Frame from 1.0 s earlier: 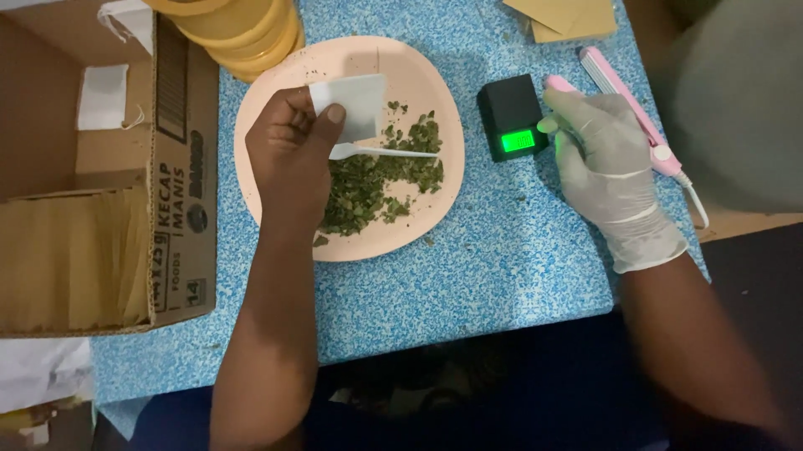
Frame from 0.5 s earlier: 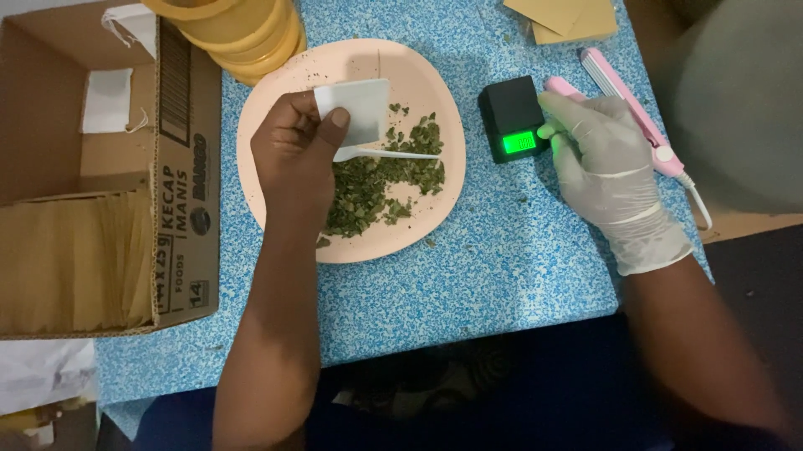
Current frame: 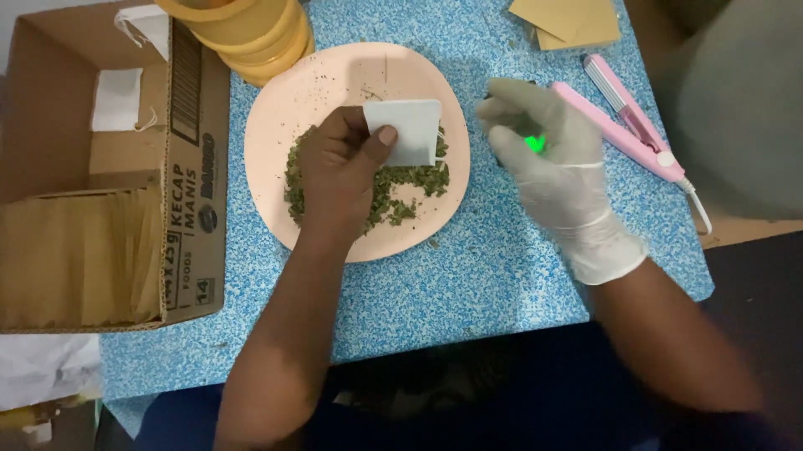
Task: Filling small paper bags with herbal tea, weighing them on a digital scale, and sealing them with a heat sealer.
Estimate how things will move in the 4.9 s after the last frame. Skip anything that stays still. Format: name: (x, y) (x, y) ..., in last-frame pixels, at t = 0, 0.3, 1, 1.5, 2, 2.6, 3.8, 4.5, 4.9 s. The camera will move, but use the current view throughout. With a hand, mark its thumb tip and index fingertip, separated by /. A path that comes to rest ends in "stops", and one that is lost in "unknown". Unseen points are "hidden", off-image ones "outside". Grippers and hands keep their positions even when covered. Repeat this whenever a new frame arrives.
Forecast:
small white tea bag: (404, 132) (407, 133) (504, 86) (519, 97) (520, 101) stops
left hand: (389, 130)/(385, 117) (393, 131)/(390, 120) (398, 133)/(393, 109) (400, 135)/(397, 112) (399, 135)/(392, 111) (386, 130)/(382, 106) (390, 129)/(385, 107) (384, 128)/(380, 106) (379, 126)/(374, 105)
right hand: (497, 133)/(491, 85) (452, 135)/(449, 86) (527, 85)/(542, 26) (545, 78)/(554, 36) (572, 62)/(573, 36) (603, 53)/(607, 27) (601, 56)/(610, 27) (580, 66)/(555, 53) (527, 63)/(498, 51)

